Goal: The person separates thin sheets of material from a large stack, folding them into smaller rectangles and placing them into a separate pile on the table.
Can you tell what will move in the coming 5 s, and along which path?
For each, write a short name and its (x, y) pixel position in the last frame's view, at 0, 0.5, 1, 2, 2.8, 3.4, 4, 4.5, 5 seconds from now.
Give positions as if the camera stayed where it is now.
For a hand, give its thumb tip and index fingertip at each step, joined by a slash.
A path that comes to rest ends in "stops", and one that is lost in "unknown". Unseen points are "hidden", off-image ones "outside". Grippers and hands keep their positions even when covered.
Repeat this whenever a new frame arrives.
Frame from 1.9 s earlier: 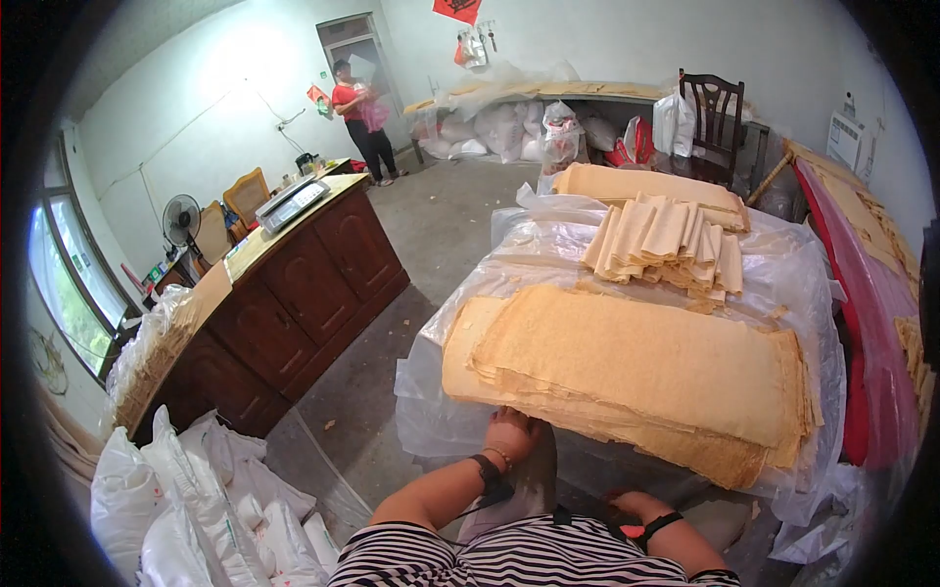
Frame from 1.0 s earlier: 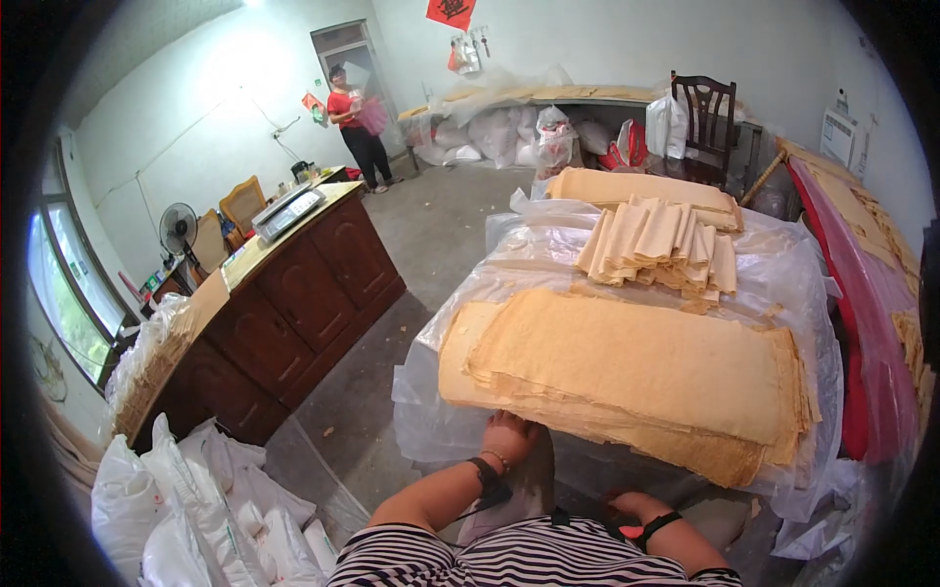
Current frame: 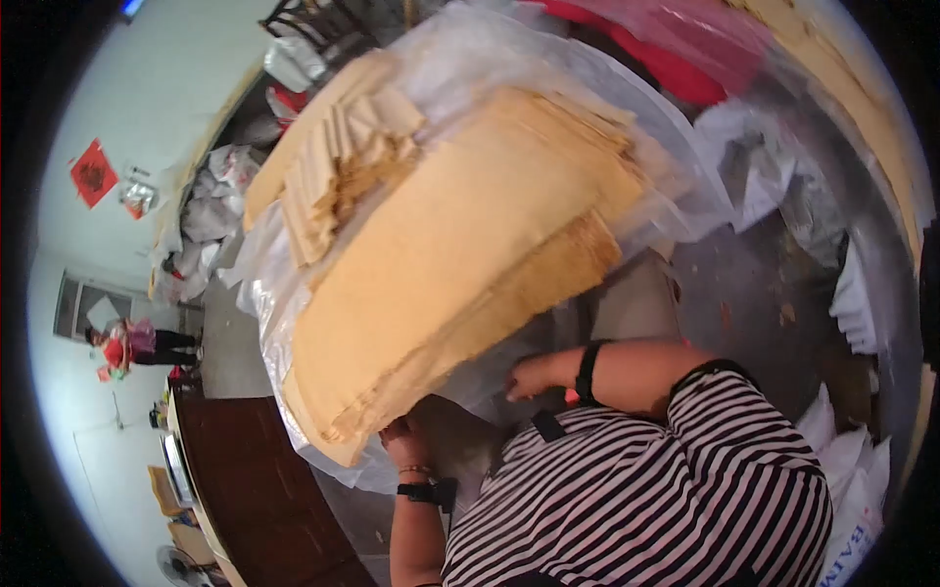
thin tan sheet: (433, 242) (433, 242) (433, 242) (444, 244) (452, 216) (477, 87) (597, 15) (464, 62) (457, 254)
left hand: (414, 417)/(399, 409) (520, 363)/(523, 336) (387, 422)/(382, 408) (330, 449)/(320, 437) (302, 437)/(287, 424) (344, 361)/(321, 340) (345, 360)/(324, 334) (330, 368)/(311, 344) (295, 411)/(307, 395)
right hand: (511, 400)/(521, 399) (515, 393)/(509, 386) (526, 398)/(520, 394) (331, 418)/(311, 406) (291, 385)/(285, 375) (317, 77)/(344, 60) unknown

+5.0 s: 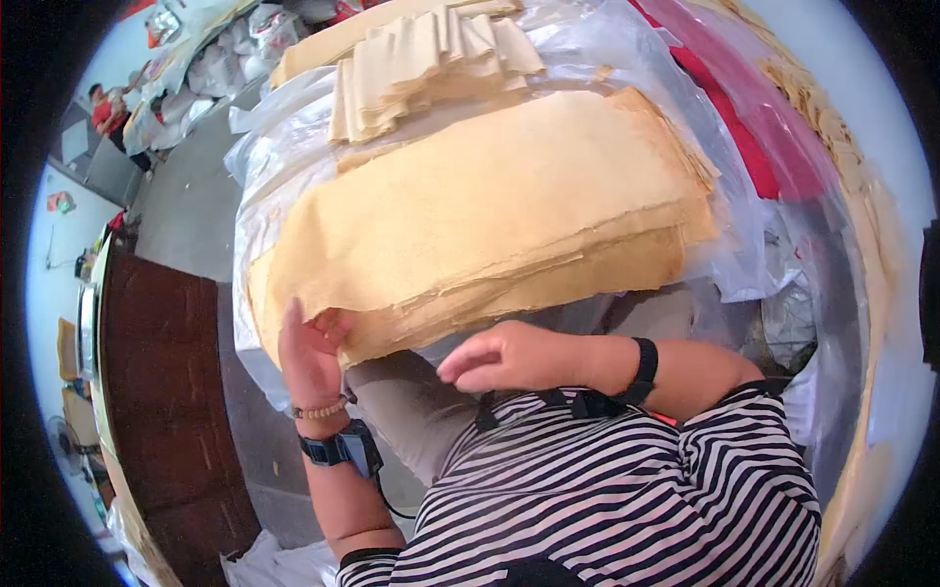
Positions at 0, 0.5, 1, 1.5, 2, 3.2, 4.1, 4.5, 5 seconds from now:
thin tan sheet: (477, 205) (476, 221) (465, 217) (390, 238) (384, 238) (501, 206) (510, 212) (506, 198) (499, 201)
left hand: (287, 304)/(306, 288) (287, 346)/(289, 327) (308, 318)/(311, 306) (330, 324)/(334, 313) (335, 338)/(342, 317) (426, 226)/(404, 238) (430, 240)/(429, 239) (431, 210)/(411, 225) (454, 196)/(441, 162)
right hand: (459, 385)/(436, 366) (620, 213)/(570, 210) (681, 153)/(666, 144) (343, 313)/(321, 271) (373, 331)/(347, 307) (574, 219)/(588, 202) (597, 193)/(594, 199) (576, 172)/(593, 172) (528, 219)/(518, 181)

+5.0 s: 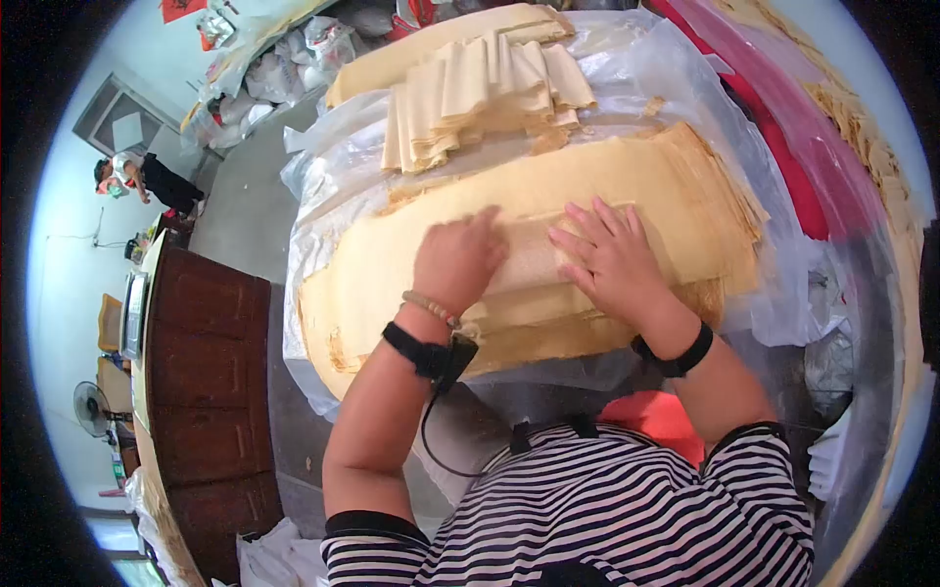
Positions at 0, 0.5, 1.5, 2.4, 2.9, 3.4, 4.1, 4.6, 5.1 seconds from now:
thin tan sheet: (540, 249) (563, 112) (585, 78) stops
thin tan sheet: (529, 188) (529, 188) (529, 188) (435, 287) (446, 278) (480, 229) (557, 115) (666, 136) (602, 209)
left hand: (496, 242)/(485, 207) (529, 116)/(525, 122) (354, 390)/(345, 375) (341, 374)/(334, 350) (356, 363)/(349, 345) (367, 312)/(368, 309) (433, 293)/(411, 254) (451, 282)/(430, 240) (532, 239)/(502, 204)
right hand: (568, 270)/(560, 230) (724, 281)/(729, 255) (463, 346)/(443, 314) (383, 349)/(371, 326) (345, 308)/(357, 303) (326, 250)/(345, 245) (502, 9)/(535, 19) (762, 118)/(752, 109) (691, 232)/(676, 239)

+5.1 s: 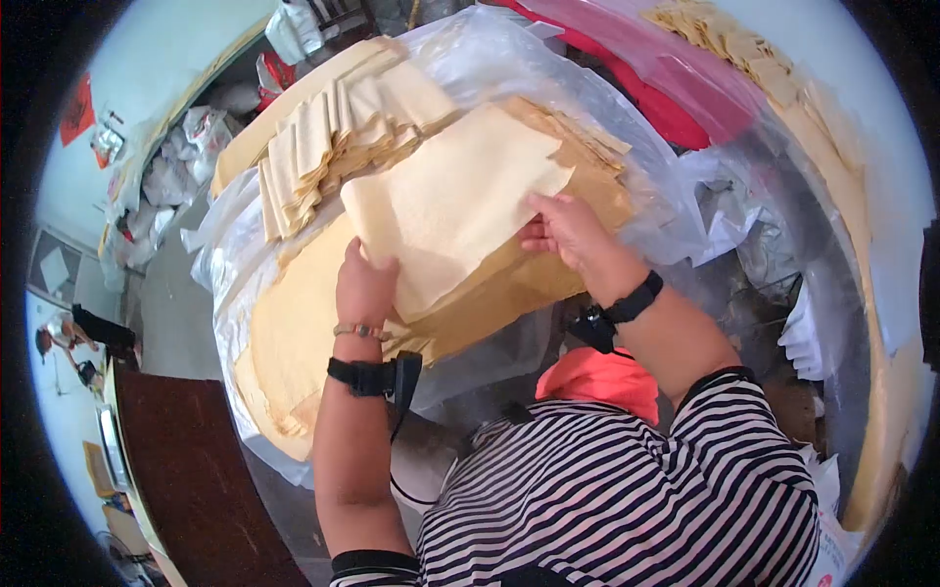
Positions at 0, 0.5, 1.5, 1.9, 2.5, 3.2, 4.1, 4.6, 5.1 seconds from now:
thin tan sheet: (448, 205) (453, 207) (559, 115) (639, 69) (398, 252) (362, 289) (338, 338) (325, 336) (321, 324)
left hand: (388, 256)/(357, 236) (365, 271)/(360, 255) (390, 271)/(376, 239) (394, 270)/(374, 239) (318, 322)/(300, 293) (406, 378)/(412, 346) (340, 422)/(319, 399) (323, 420)/(319, 406) (295, 366)/(293, 378)
right hand: (529, 191)/(522, 204) (525, 243)/(520, 267) (612, 31)/(608, 38) outside (361, 355)/(358, 334) (454, 343)/(456, 356) (448, 332)/(411, 288) (430, 330)/(418, 323) (360, 311)/(341, 280)

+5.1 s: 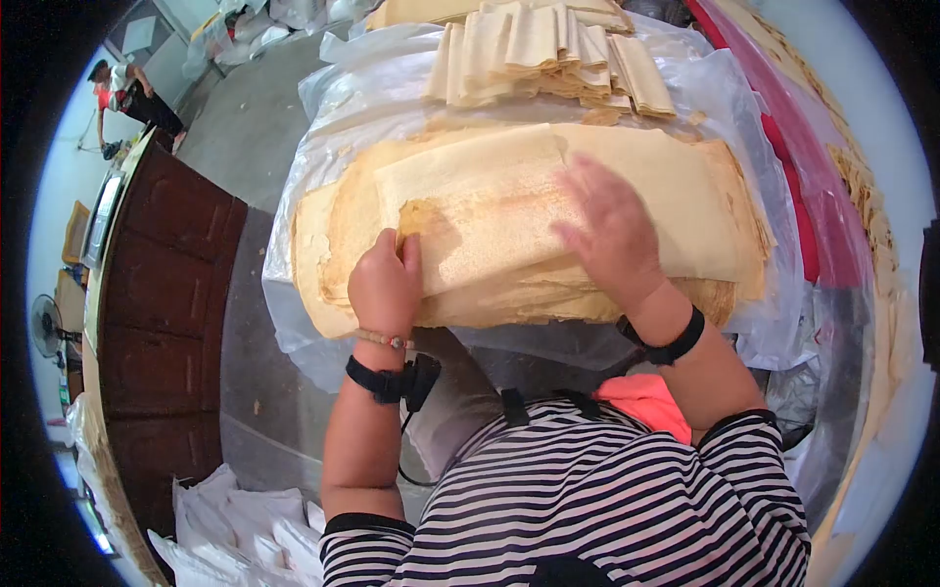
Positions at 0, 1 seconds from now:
thin tan sheet: (485, 213) (506, 211)
left hand: (414, 237)/(398, 248) (429, 222)/(414, 241)
right hand: (554, 230)/(561, 188) (572, 170)/(593, 183)

